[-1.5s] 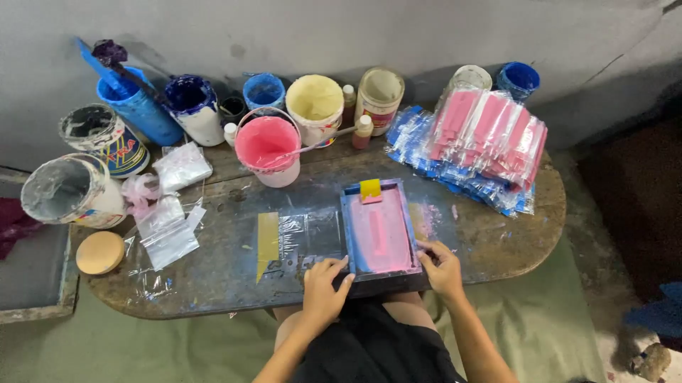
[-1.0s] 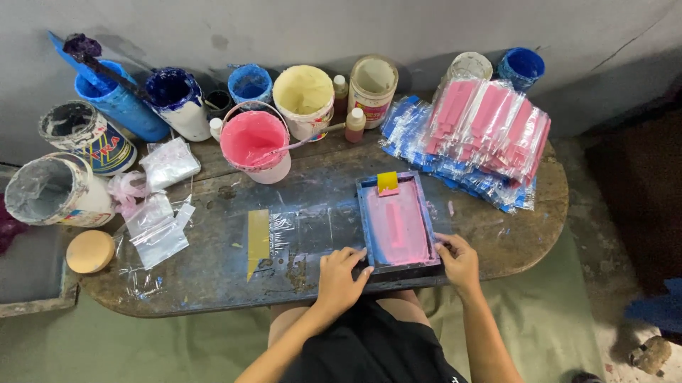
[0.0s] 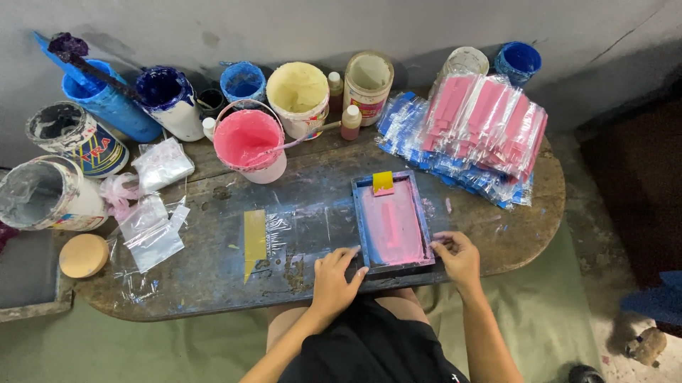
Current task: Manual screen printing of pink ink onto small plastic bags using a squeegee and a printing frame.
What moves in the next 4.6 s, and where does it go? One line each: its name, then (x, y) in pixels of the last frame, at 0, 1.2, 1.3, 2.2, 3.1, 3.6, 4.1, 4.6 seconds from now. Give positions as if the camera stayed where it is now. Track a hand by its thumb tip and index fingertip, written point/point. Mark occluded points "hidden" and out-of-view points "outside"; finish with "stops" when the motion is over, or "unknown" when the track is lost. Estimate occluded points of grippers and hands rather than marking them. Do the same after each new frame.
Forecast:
small yellow squeegee: (383, 183) (377, 215) (379, 224) (382, 190) (385, 239) (378, 233) (386, 189) (370, 208)
right hand: (434, 242)/(437, 233) (403, 215)/(387, 206) (401, 224)/(388, 216) (403, 186)/(393, 184) (403, 240)/(396, 239) (405, 237)/(389, 229) (399, 192)/(399, 192) (388, 204)/(377, 202)

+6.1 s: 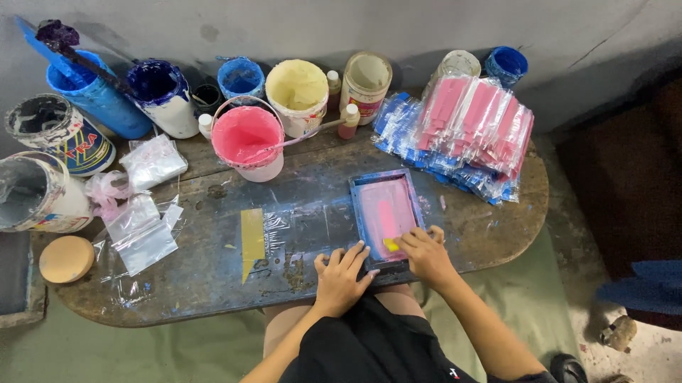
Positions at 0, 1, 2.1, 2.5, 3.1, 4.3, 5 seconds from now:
blue screen printing frame with pink ink: (388, 219) (388, 223) (390, 218) (393, 216) (433, 207) (353, 221) (356, 223)
small yellow squeegee: (392, 245) (380, 178) (348, 180) stops
left hand: (374, 270)/(366, 249) (373, 273)/(366, 250) (351, 239)/(351, 217) (351, 239)/(351, 218) (349, 238)/(342, 220) (327, 260)/(320, 242) (330, 261)/(323, 243)
right hand: (415, 247)/(396, 241) (388, 171)/(381, 164) (382, 269)/(386, 258) (388, 268)/(392, 260) (419, 263)/(423, 257) (345, 272)/(347, 266) (347, 274)/(350, 268)

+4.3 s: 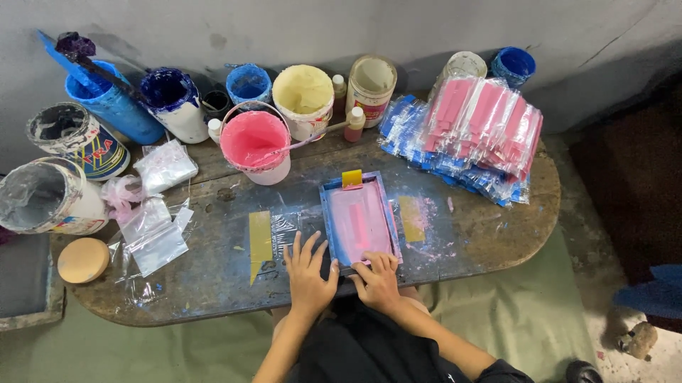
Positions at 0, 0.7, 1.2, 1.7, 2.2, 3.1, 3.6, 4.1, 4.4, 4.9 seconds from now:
small yellow squeegee: (352, 180) (352, 180) (352, 180) (353, 183) (356, 220) (354, 205) (359, 246) (368, 199) (368, 199) (369, 256)
right hand: (352, 273)/(354, 267) (354, 276)/(357, 270) (389, 248)/(392, 235) (359, 181)/(354, 168) (364, 226)/(362, 223) (361, 210)/(358, 205) (372, 251)/(363, 245) (382, 201)/(371, 197) (379, 203)/(371, 201) (378, 260)/(371, 256)

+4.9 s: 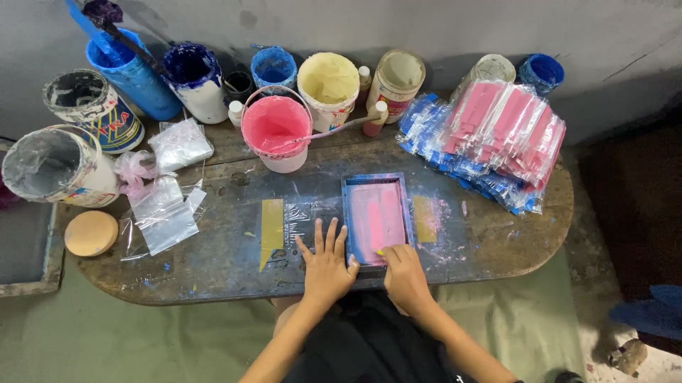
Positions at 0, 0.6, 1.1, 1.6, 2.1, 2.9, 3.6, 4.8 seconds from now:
blue screen printing frame with pink ink: (377, 223) (379, 225) (377, 223) (377, 225) (378, 223) (377, 223) (379, 221) (430, 192)
small yellow squeegee: (382, 253) (381, 189) (375, 235) (367, 202) (373, 258) (372, 179) (334, 184) (334, 184)
left hand: (351, 259)/(345, 230) (351, 259)/(344, 230) (352, 259)/(344, 230) (351, 259)/(344, 230) (353, 259)/(345, 229) (351, 260)/(344, 229) (339, 236)/(336, 210) (294, 239)/(286, 220)
right hand: (389, 258)/(381, 253) (391, 192)/(385, 188) (386, 235)/(375, 237) (381, 203)/(370, 201) (385, 258)/(371, 254) (382, 176)/(378, 167) (366, 271)/(371, 260) (420, 251)/(426, 240)

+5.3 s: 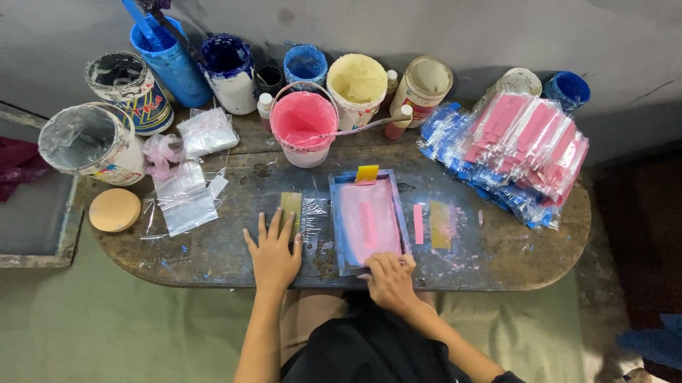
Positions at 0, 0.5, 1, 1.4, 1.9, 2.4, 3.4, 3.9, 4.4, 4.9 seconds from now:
blue screen printing frame with pink ink: (369, 221) (364, 226) (357, 227) (354, 225) stops
small yellow squeegee: (367, 174) (367, 174) (367, 174) (367, 174) (367, 174) (352, 181) (350, 195) (328, 217) (338, 232) (336, 234)
left hand: (298, 236)/(293, 217) (307, 240)/(307, 220) (303, 242)/(306, 220) (304, 242)/(306, 220) (304, 242)/(305, 222) (324, 256)/(322, 229) (320, 253)/(319, 227) stops
right hand: (363, 273)/(367, 264) (355, 278)/(360, 270) (348, 274)/(350, 267) (341, 271)/(344, 265) (338, 276)/(344, 262) (362, 179)/(358, 165) (365, 202)/(361, 197) (349, 224)/(340, 217) (363, 233)/(355, 232) (363, 240)/(353, 234)

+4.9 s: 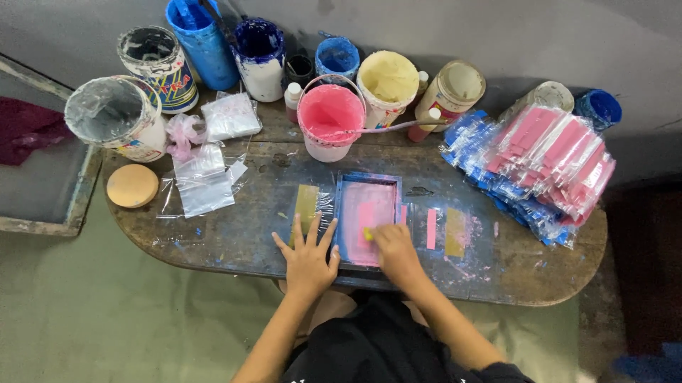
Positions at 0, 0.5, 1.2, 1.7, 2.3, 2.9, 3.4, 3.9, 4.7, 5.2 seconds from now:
blue screen printing frame with pink ink: (369, 224) (369, 226) (369, 225) (369, 226) (368, 225) (367, 224) (337, 221) (344, 228) (347, 221) (347, 222)
small yellow squeegee: (369, 234) (365, 207) (376, 262) (379, 194) (457, 175) stops
long clear plastic bag: (418, 226) (418, 226) (418, 226) (418, 226) (418, 226) (412, 228) (387, 226) (391, 226) (395, 226) (390, 227)
left hand: (335, 249)/(336, 223) (335, 250)/(337, 224) (335, 249)/(337, 223) (336, 251)/(337, 224) (334, 247)/(322, 246) (338, 233)/(328, 236) (308, 233)/(297, 240) (314, 235)/(304, 241) (317, 227)/(309, 231) (320, 227)/(308, 232)
right hand: (378, 240)/(368, 233) (369, 200)/(363, 202) (381, 256)/(371, 256) (374, 180)/(371, 177) (457, 211)/(451, 211) (455, 240)/(439, 232) (463, 236)/(454, 231) (476, 227)/(470, 219) (454, 229)/(447, 224) (391, 198)/(383, 191)

